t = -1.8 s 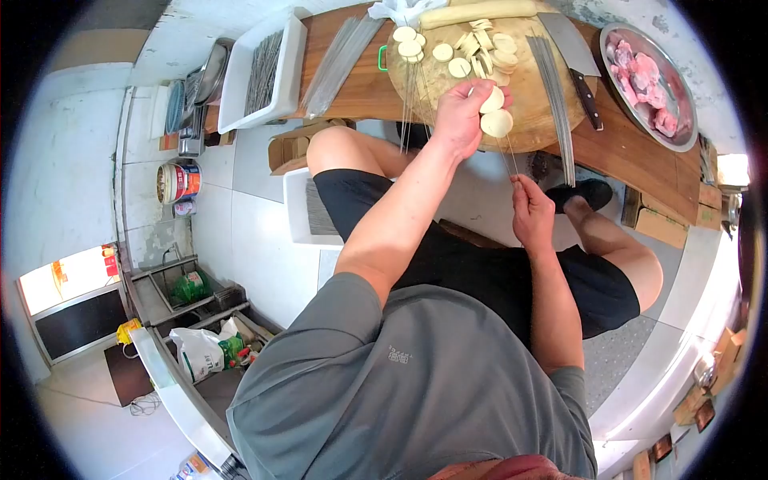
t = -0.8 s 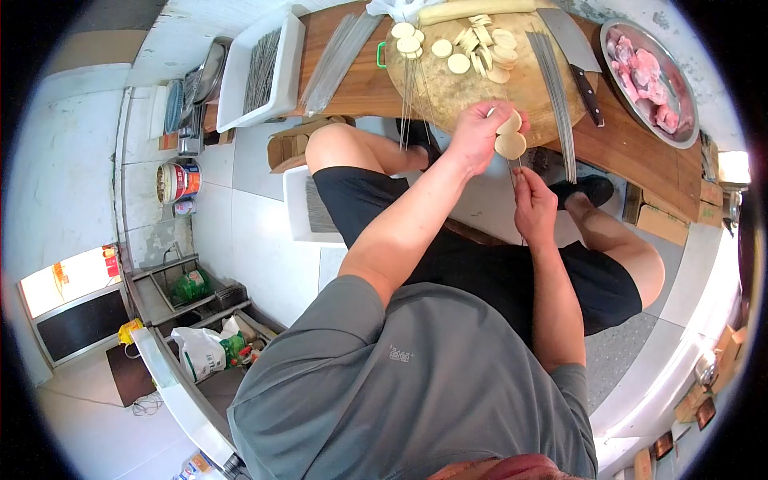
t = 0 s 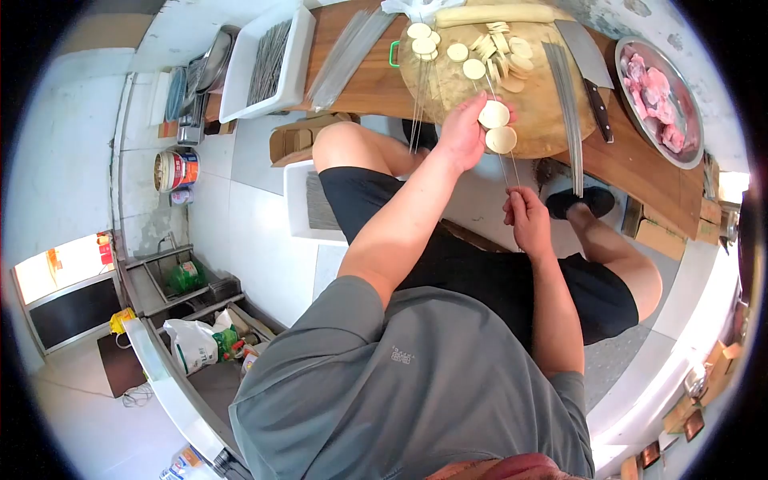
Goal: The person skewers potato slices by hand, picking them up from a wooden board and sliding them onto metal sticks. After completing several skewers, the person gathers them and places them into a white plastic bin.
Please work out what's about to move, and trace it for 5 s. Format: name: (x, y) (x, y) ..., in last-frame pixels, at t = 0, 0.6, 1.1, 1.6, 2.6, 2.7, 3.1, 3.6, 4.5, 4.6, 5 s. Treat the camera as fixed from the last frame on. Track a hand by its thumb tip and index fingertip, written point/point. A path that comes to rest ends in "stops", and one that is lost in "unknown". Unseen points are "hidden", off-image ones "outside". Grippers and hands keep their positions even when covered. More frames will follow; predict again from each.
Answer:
double metal skewer with two potato slices: (500, 137) (499, 148) (478, 152) (502, 141) (425, 46) stops
round potato slice: (457, 52) (457, 52) (457, 52) (457, 52) (457, 52) (457, 52) (457, 52) (457, 52) (475, 70) (477, 73) (486, 83)
left hand: (478, 93)/(498, 101) (469, 98)/(497, 117) (420, 90)/(487, 110) (481, 102)/(502, 110) (422, 37)/(410, 37) (426, 41)/(411, 42) (438, 94)/(416, 85) (440, 97)/(422, 91) (456, 58)/(465, 46) (459, 56)/(464, 43) (484, 86)/(482, 75)
right hand: (512, 195)/(507, 194) (514, 200)/(511, 191) (506, 207)/(511, 187) (509, 202)/(507, 194) (519, 193)/(520, 186) (518, 195)/(520, 188) (533, 189)/(535, 181) (576, 155)/(588, 152) (568, 155)/(579, 155) (570, 155)/(582, 153) (580, 149)/(589, 150)

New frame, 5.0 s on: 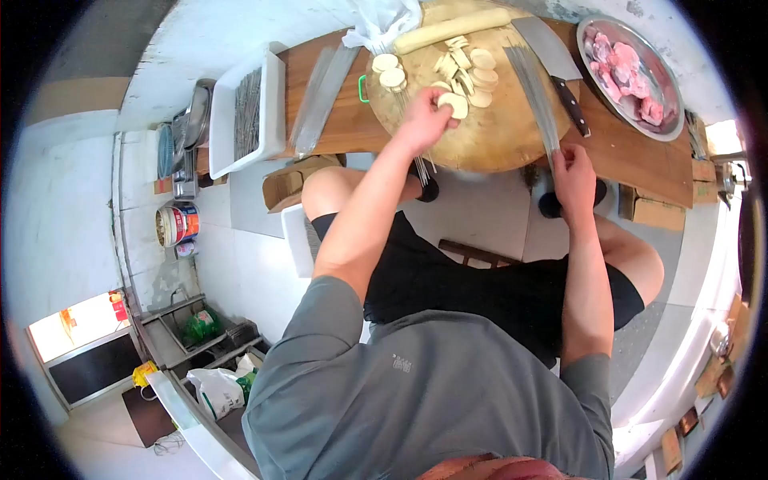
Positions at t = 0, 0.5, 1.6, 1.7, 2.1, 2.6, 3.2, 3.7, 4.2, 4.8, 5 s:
round potato slice: hidden hidden (453, 108) (449, 107) (430, 97) (426, 95) (428, 95) (429, 96) (436, 101) (442, 103) (445, 105)
left hand: (450, 109)/(448, 98) (456, 125)/(443, 107) (439, 109)/(454, 106) (432, 108)/(450, 104) (412, 97)/(432, 92) (412, 98)/(427, 90) (422, 100)/(432, 92) (422, 101)/(433, 93) (432, 105)/(441, 96) (428, 103)/(444, 99) (431, 105)/(447, 101)
right hand: (557, 152)/(566, 149) (556, 146)/(563, 149) (513, 219)/(513, 210) (512, 220)/(512, 213) stops

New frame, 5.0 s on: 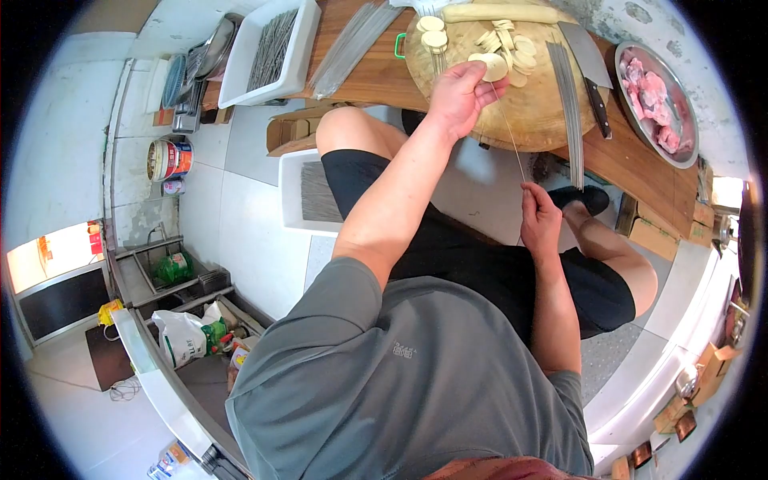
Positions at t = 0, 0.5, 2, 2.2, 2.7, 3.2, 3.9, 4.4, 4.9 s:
round potato slice: (492, 67) (500, 74) (546, 132) (553, 136) (545, 138) (530, 144) stops
round potato slice: hidden hidden (481, 82) (483, 83) (493, 88) (507, 81) (513, 77) (518, 80) (521, 86)
thin metal skewer: (512, 137) (513, 137) (545, 144) (550, 148) (542, 148) (530, 153) stops
left hand: (479, 64)/(493, 65) (488, 69)/(502, 72) (524, 119)/(526, 123) (481, 82)/(468, 79) (494, 88)/(490, 85) (500, 80)/(507, 82) (506, 76)/(513, 77) (510, 79)/(517, 78) (514, 85)/(521, 85)
right hand: (527, 193)/(525, 187) (526, 191)/(525, 185) (547, 163)/(547, 143) (549, 166)/(551, 146) (543, 167)/(540, 150) (532, 171)/(529, 156) stops

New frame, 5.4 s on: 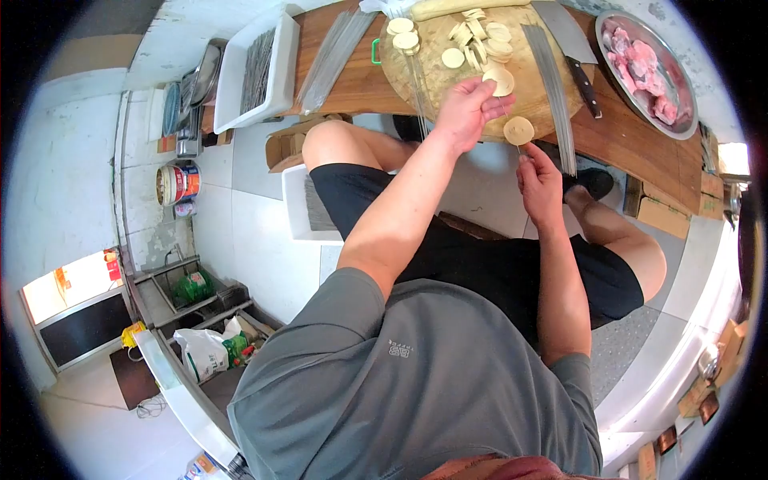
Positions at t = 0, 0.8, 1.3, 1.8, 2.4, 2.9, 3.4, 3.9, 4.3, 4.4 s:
round potato slice: (518, 131) (521, 131) (524, 128) (526, 132) (524, 134) (525, 133) (508, 126) (468, 121) (464, 116) (461, 113)
round potato slice: (499, 82) (510, 98) (514, 103) (515, 103) (513, 105) (515, 107) (494, 100) (453, 100) (448, 93) (445, 91)
thin metal skewer: (518, 142) (521, 141) (523, 139) (524, 142) (524, 143) (524, 143) (513, 137) (472, 137) (467, 133) (467, 131)
left hand: (489, 81)/(501, 81) (496, 92)/(508, 95) (516, 112)/(519, 104) (523, 123)/(524, 112) (511, 109)/(520, 109) (514, 112)/(522, 111) (499, 111)/(510, 113) (461, 110)/(471, 109) (459, 106)/(465, 104) (458, 104)/(464, 102)
right hand: (520, 158)/(517, 145) (521, 157)/(516, 146) (524, 155)/(521, 144) (525, 154)/(520, 150) (524, 153)/(520, 150) (524, 154)/(519, 151) (536, 148)/(537, 144) (567, 117)/(573, 124) stops

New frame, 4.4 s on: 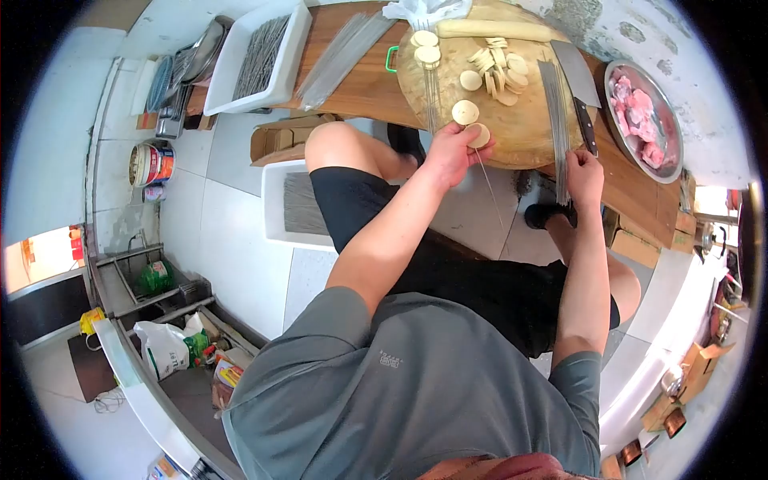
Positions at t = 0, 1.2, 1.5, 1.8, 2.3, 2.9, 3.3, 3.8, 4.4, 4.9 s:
round potato slice: (476, 136) (468, 86) (460, 82) (464, 83) (470, 86) (478, 97) (481, 100) (490, 107) stops
round potato slice: (466, 113) (452, 64) (445, 58) (450, 59) (456, 60) (466, 70) (468, 74) (477, 80) stops
thin metal skewer: (479, 154) (491, 143) (488, 142) (489, 143) (491, 146) (495, 148) (495, 149) stops
thin metal skewer: (568, 137) (500, 151) (496, 149) (497, 150) (497, 149) (501, 149) stops
left hand: (476, 127)/(480, 126) (471, 84)/(470, 74) (465, 78)/(464, 69) (469, 80)/(468, 71) (477, 83)/(475, 73) (483, 90)/(486, 85) (481, 90)/(487, 89) (491, 97)/(497, 97) (478, 85)/(488, 82) (483, 89)/(492, 87)
right hand: (570, 151)/(572, 156) (517, 205)/(518, 199) stops

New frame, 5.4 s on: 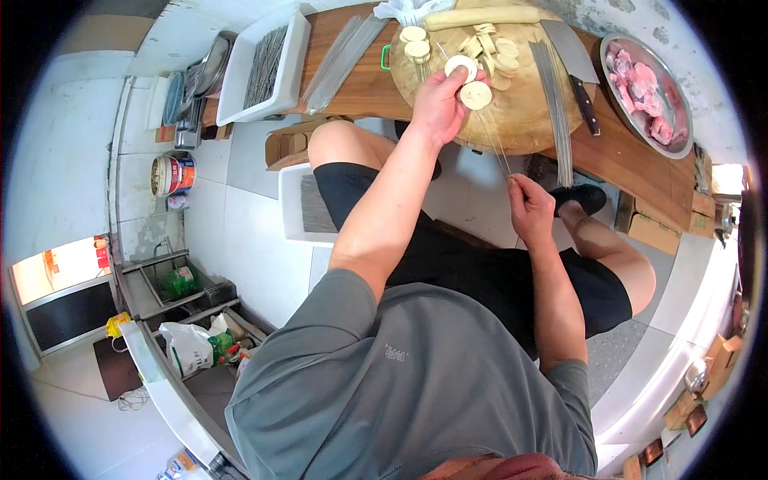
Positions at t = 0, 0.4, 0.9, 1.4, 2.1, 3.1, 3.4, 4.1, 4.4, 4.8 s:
round potato slice: (475, 95) (482, 100) (480, 100) (486, 107) (487, 109) (500, 133) (464, 101) (429, 62) (416, 50) (416, 50)
round potato slice: (461, 70) (470, 73) (468, 75) (476, 80) (478, 81) (494, 108) (456, 79) (423, 45) (412, 34) (412, 34)
thin metal skewer: (491, 134) (492, 137) (494, 135) (496, 137) (496, 136) (498, 145) (469, 113) (427, 91) (427, 74) hidden
thin metal skewer: (498, 134) (499, 137) (499, 135) (502, 137) (502, 136) (506, 145) (473, 114) (434, 92) (434, 74) hidden
left hand: (461, 68)/(473, 66) (473, 73)/(481, 70) (461, 63)/(477, 66) (473, 70)/(486, 72) (470, 68)/(481, 67) (491, 94)/(500, 101) (454, 67)/(459, 72) (436, 38)/(423, 24) (473, 46)/(463, 36) (500, 30)/(479, 26)
right hand: (511, 182)/(514, 176) (511, 184)/(513, 178) (511, 180)/(514, 175) (512, 181)/(514, 176) (514, 179)/(515, 174) (510, 175)/(513, 171) (522, 168)/(525, 162) (565, 140)/(573, 140) (570, 137)/(573, 141) (570, 137)/(573, 143)

